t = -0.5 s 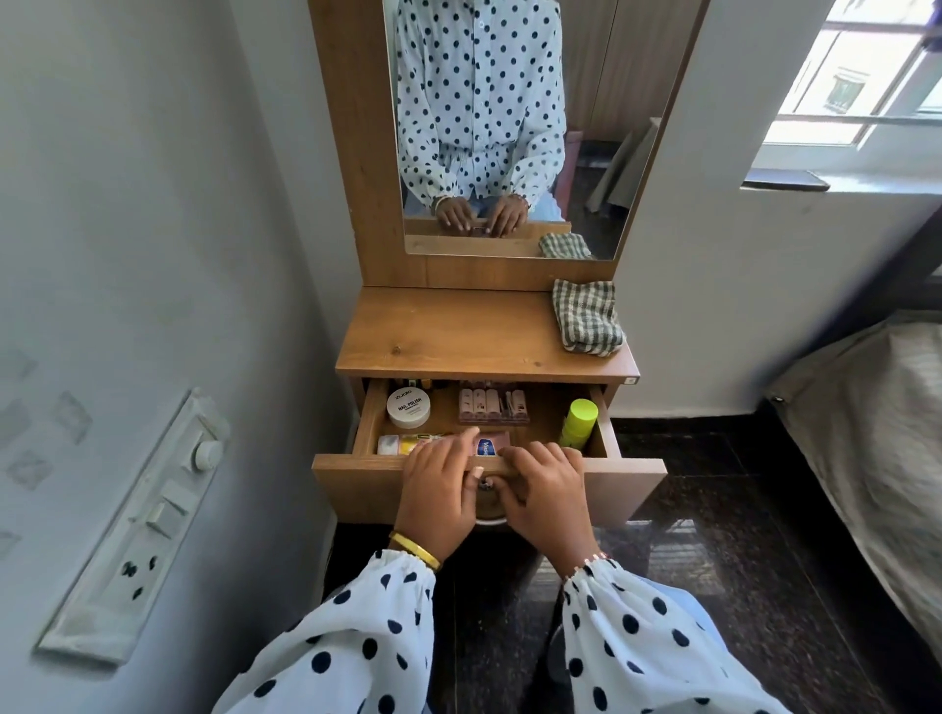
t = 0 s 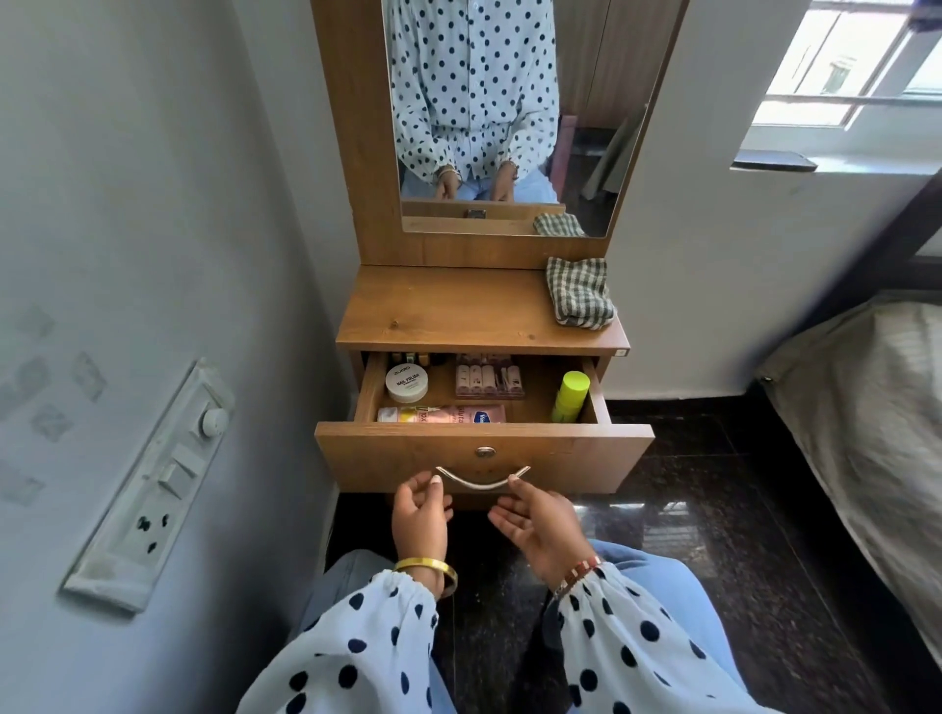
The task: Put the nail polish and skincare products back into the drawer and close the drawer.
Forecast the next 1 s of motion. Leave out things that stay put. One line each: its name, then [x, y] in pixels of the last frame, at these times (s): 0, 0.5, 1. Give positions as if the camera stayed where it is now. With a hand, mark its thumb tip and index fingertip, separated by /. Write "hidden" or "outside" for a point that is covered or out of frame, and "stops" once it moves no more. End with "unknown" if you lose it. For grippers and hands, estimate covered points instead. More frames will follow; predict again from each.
wooden drawer with metal handle: [484, 437] [485, 421] [482, 375]
left hand: [436, 477]/[432, 472] [429, 432]/[442, 438] [436, 392]/[448, 388]
right hand: [503, 480]/[503, 486] [509, 459]/[508, 456] [504, 400]/[503, 399]

